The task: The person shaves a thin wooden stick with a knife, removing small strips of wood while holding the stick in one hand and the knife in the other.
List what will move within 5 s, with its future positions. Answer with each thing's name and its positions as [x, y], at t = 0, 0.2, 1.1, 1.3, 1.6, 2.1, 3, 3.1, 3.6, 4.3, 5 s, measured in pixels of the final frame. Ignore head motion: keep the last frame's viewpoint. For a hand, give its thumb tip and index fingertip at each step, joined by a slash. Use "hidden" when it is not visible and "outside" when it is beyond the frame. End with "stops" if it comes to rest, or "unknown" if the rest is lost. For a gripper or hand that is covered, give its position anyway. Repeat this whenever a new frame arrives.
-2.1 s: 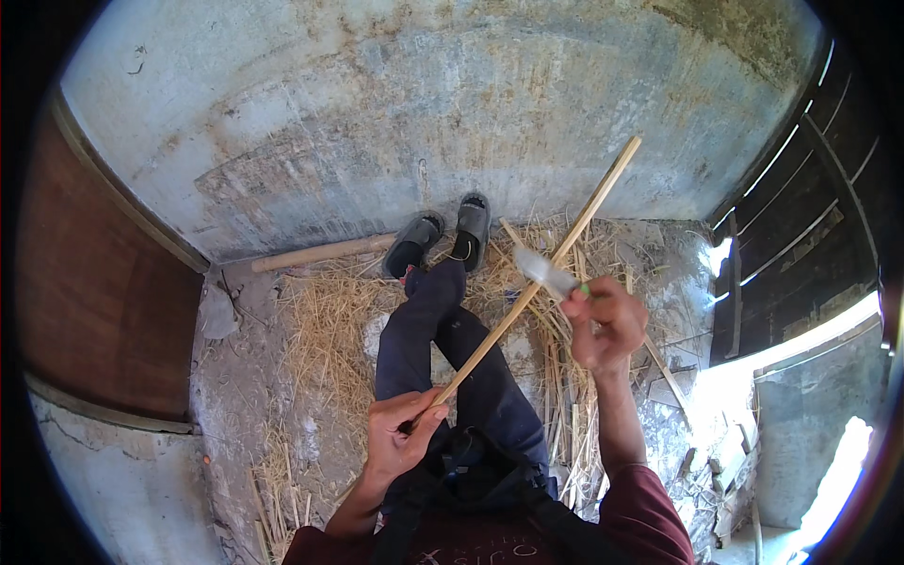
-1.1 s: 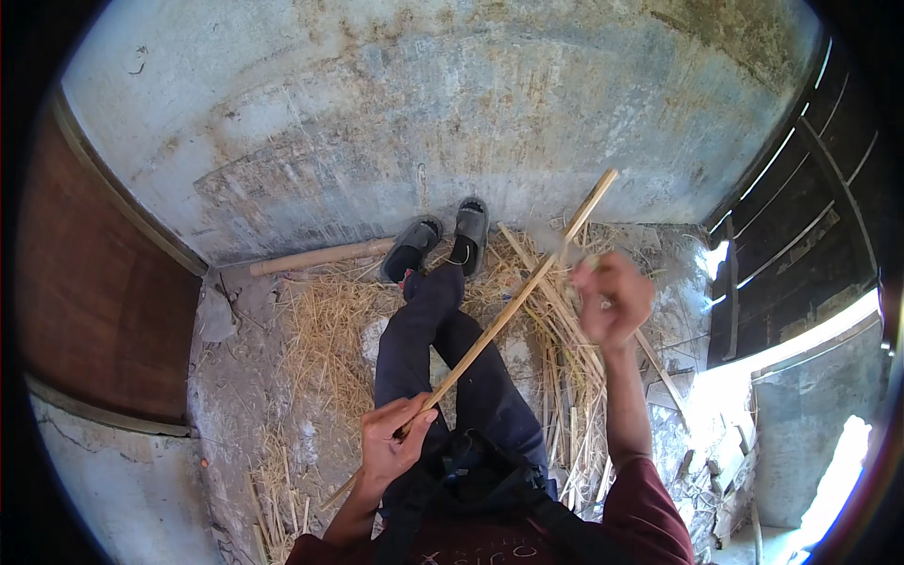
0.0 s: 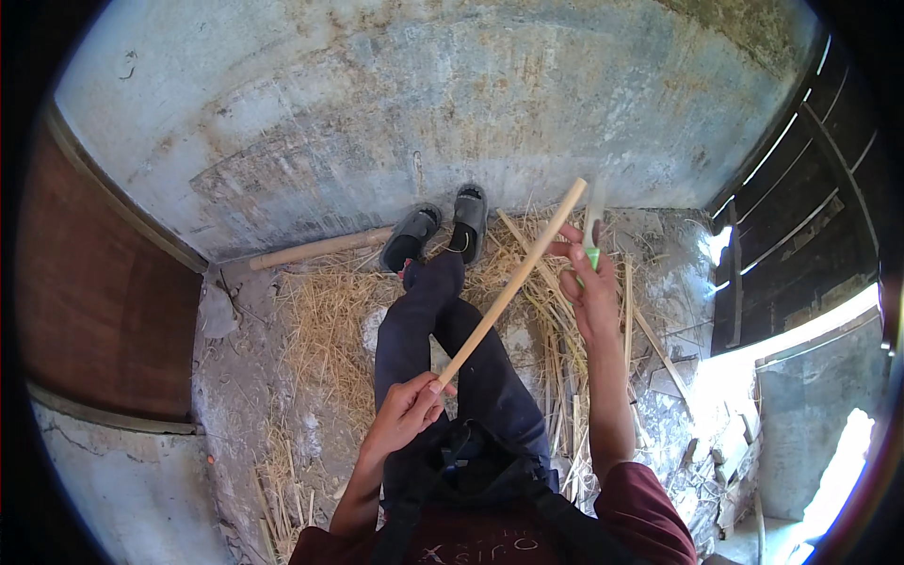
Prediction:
thin wooden stick: [484, 328] [490, 332] [463, 341] [463, 339] [474, 347] [470, 339] [495, 329] [493, 331] [497, 302] [511, 296] [496, 321]
green-handled knife: [593, 233] [592, 227] [573, 260] [559, 270] [581, 285] [570, 277] [622, 254] [619, 252] [491, 323] [468, 353] [510, 304]
left hand: [437, 382]/[453, 392] [444, 385]/[453, 394] [459, 366]/[450, 339] [466, 352]/[471, 341] [462, 357]/[468, 351] [461, 350]/[475, 351] [462, 370]/[469, 374] [459, 368]/[465, 376] [459, 359]/[460, 377] [467, 368]/[469, 369] [455, 392]/[449, 397]
right hand: [571, 242]/[558, 230] [552, 239]/[546, 228] [521, 284]/[511, 278] [512, 295]/[502, 271] [526, 312]/[517, 271] [519, 302]/[523, 277] [564, 271]/[566, 253] [563, 267]/[569, 248] [501, 343]/[517, 330] [484, 371]/[498, 360] [525, 322]/[549, 322]

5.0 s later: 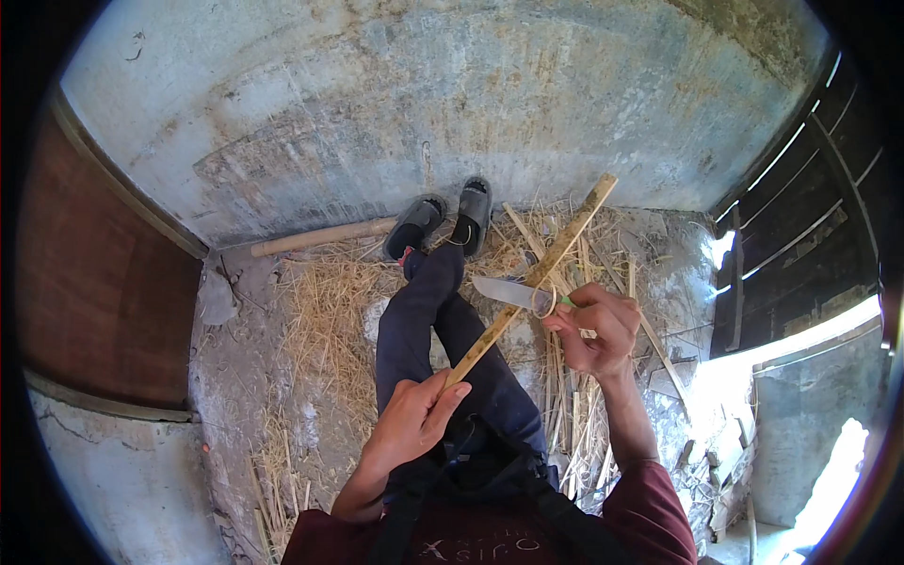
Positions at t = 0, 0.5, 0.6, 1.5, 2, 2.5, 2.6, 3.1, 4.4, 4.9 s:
thin wooden stick: [508, 314] [491, 351] [479, 346] [532, 279] [536, 256] [543, 266] [545, 270] [515, 294] [507, 292] [489, 309]
green-handled knife: [525, 297] [631, 198] [639, 188] [491, 319] [476, 336] [481, 347] [484, 349] [607, 246] [532, 279] [560, 246]
left hand: [465, 384]/[459, 389] [452, 406]/[448, 406] [443, 402]/[439, 404] [470, 358]/[482, 353] [475, 357]/[487, 357] [480, 372]/[489, 371] [480, 372]/[489, 366] [464, 380]/[473, 380] [461, 383]/[466, 381] [447, 389]/[453, 391]
right hand: [540, 315]/[564, 316] [629, 214]/[636, 225] [643, 207]/[650, 216] [505, 348]/[533, 339] [493, 359]/[518, 356] [495, 367]/[515, 359] [497, 368]/[516, 359] [605, 261]/[620, 283] [537, 304]/[564, 309] [571, 254]/[587, 268]

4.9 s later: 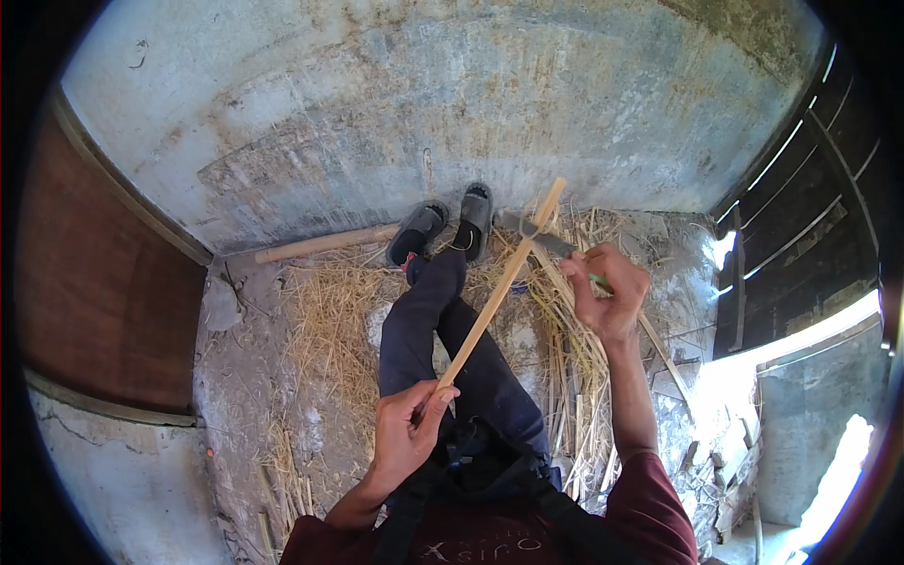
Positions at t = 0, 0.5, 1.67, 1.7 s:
thin wooden stick: [489, 311] [476, 312] [512, 255] [513, 257]
green-handled knife: [557, 247] [617, 235] [483, 344] [486, 344]
left hand: [448, 390]/[454, 392] [437, 385]/[449, 389] [468, 362]/[473, 368] [469, 362]/[473, 366]
right hand: [567, 255]/[584, 269] [625, 231]/[632, 244] [500, 357]/[496, 329] [504, 355]/[496, 327]

